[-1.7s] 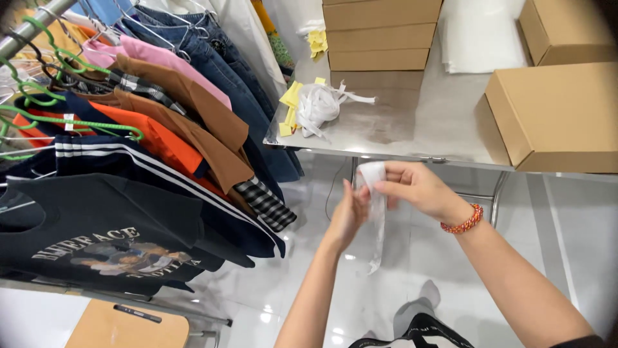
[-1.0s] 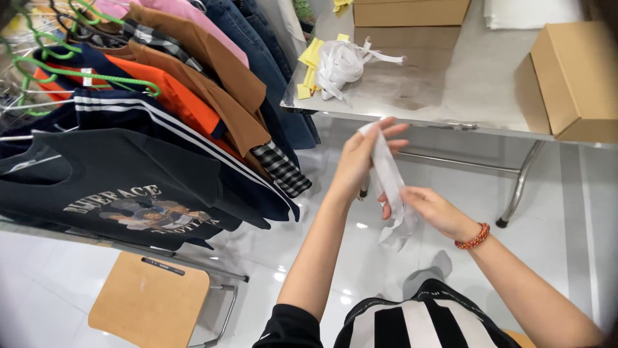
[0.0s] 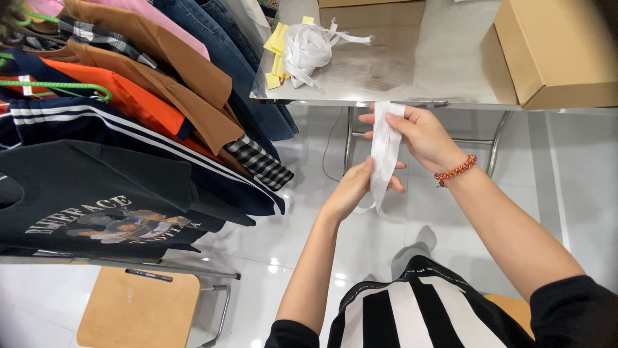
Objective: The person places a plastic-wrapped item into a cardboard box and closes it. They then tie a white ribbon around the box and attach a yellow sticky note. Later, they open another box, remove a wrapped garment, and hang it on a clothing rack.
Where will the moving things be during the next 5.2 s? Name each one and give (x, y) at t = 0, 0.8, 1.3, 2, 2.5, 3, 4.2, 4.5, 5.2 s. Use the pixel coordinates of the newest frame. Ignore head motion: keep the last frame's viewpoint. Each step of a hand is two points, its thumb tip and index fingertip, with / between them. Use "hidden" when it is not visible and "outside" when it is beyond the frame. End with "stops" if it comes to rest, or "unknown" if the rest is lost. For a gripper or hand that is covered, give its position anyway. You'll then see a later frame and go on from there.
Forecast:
white ribbon strip: (384, 150) (340, 177) (329, 173) (308, 68) (315, 53) (305, 52) (316, 67) stops
cardboard box with hinged lid: (564, 50) (564, 50) (564, 50) (564, 50) (564, 50) (564, 50) outside outside outside
left hand: (370, 155)/(401, 164) (326, 138)/(331, 126) (321, 145)/(325, 149) (297, 35)/(299, 41) (311, 19)/(311, 25) (311, 17)/(312, 18) (553, 56)/(523, 52) (534, 45)/(517, 40) (532, 20)/(517, 21)
right hand: (387, 118)/(370, 108) (344, 206)/(343, 202) (339, 201)/(331, 190) (316, 88)/(310, 63) (305, 55)/(305, 33) (293, 55)/(293, 41) (596, 136)/(594, 136) (617, 92)/(611, 113) outside/(609, 103)

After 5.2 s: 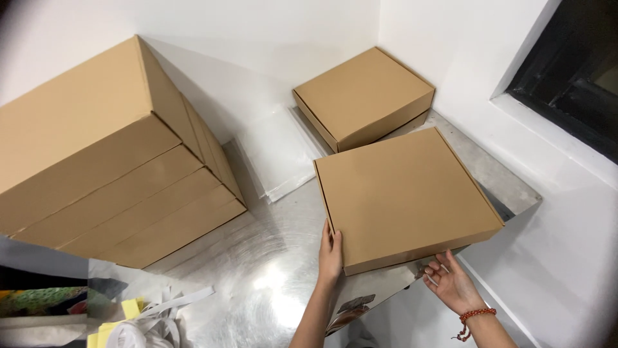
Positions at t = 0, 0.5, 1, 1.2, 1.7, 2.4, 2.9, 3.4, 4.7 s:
cardboard box with hinged lid: (404, 198) (418, 209) (400, 176) (396, 159) (382, 160) (379, 170) stops
clear plastic bag: hidden hidden (389, 188) (389, 188) (389, 188) (386, 192) (380, 195) (385, 170) (402, 179)
left hand: (337, 231)/(326, 220) (325, 211)/(328, 208) (325, 221)/(316, 209) (323, 223)/(314, 211) (321, 225)/(314, 213) (348, 241)/(347, 210) (329, 229)/(332, 224) (329, 183)/(324, 186) (326, 185)/(326, 175)
right hand: (448, 248)/(439, 258) (472, 248)/(478, 244) (440, 117)/(442, 94) (453, 99)/(474, 68) (409, 117)/(421, 96) (429, 195)/(432, 157) (440, 213)/(428, 192) (437, 151)/(451, 138) (463, 140)/(464, 136)

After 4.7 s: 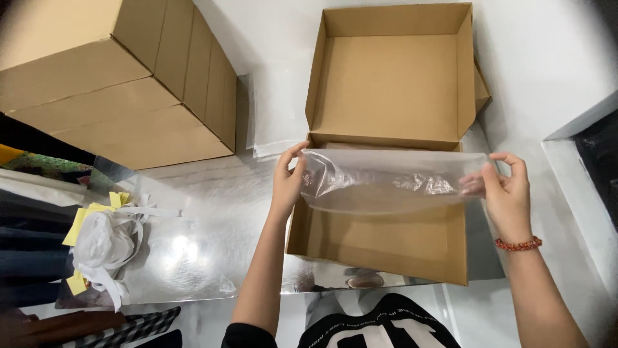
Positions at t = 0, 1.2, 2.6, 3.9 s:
clear plastic bag: (391, 180) (359, 256) (365, 278) (364, 279)
left hand: (303, 155)/(309, 143) (324, 334)/(332, 318) (275, 315)/(256, 334) (352, 337)/(358, 331)
right hand: (486, 164)/(491, 161) outside outside outside

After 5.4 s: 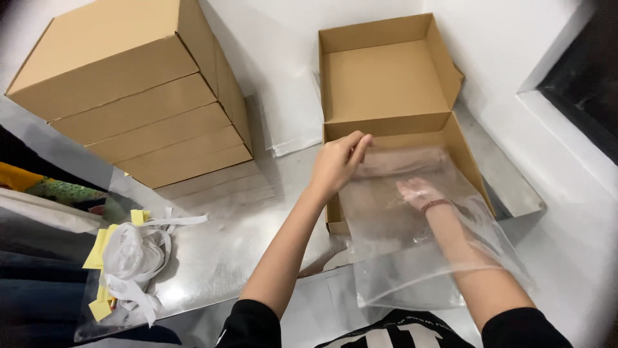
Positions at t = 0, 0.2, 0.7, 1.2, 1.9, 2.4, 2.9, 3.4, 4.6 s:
clear plastic bag: (415, 222) (409, 226) (417, 216) (432, 175) (441, 170) (415, 132) (365, 136) (370, 139) (370, 139)
light brown shirt: (398, 161) (394, 162) (389, 134) (399, 93) (412, 83) (450, 62) (479, 87) (522, 67) (335, 127)
left hand: (370, 140)/(365, 152) (357, 122)/(360, 134) (338, 129)/(343, 138) (370, 77)/(376, 74) (375, 91)/(369, 93) (311, 88)/(305, 96) (273, 121)/(271, 124) (295, 166)/(298, 173) (343, 169)/(351, 169)
right hand: (405, 173)/(410, 173) (406, 161)/(412, 175) (382, 132)/(398, 147) (392, 121)/(389, 111) (393, 108)/(394, 98) (450, 60)/(447, 69) (495, 83)/(488, 87) (541, 70)/(554, 67) (375, 135)/(343, 131)

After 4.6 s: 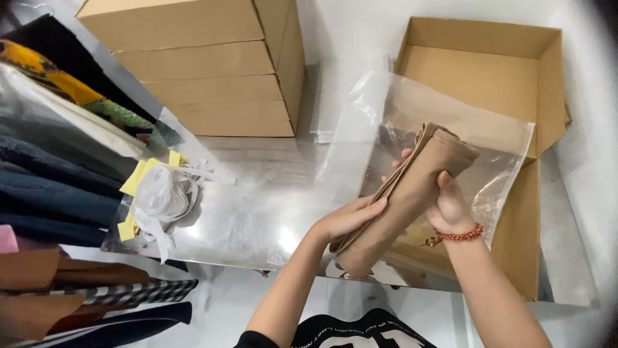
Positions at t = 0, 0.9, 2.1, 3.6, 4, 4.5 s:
light brown shirt: (406, 198) outside outside outside outside outside
left hand: (390, 200)/(398, 196) outside outside outside outside outside
right hand: (441, 176)/(404, 153) outside/(347, 337) outside outside outside outside

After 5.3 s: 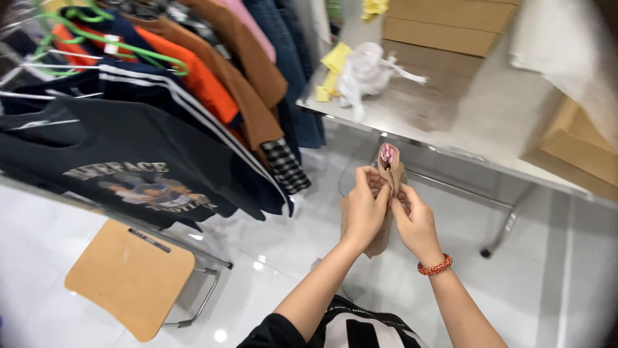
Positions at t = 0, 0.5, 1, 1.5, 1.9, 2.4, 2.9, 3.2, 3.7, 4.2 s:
light brown shirt: (381, 198) (277, 144) (241, 120) (186, 124) (185, 131) (194, 136) (243, 130) (279, 129) (318, 116) (317, 109)
white wire hanger: hidden (48, 49) (48, 49) (69, 48) (80, 58) (80, 43) outside (347, 30) (384, 7) (370, 83)
left hand: (383, 187)/(375, 175) (267, 114)/(267, 109) (170, 106)/(179, 108) (162, 101)/(170, 105) (161, 111)/(169, 116) (174, 112)/(181, 117) (242, 98)/(245, 106) (277, 91)/(281, 98) (317, 70)/(318, 78) (283, 67)/(286, 66)
right hand: (394, 200)/(390, 185) (295, 122)/(289, 105) (276, 66)/(267, 60) (104, 55)/(85, 43) (79, 55)/(64, 52) (83, 25)/(82, 34) outside/(249, 21) outside/(378, 35) outside/(392, 23) (376, 76)/(369, 93)

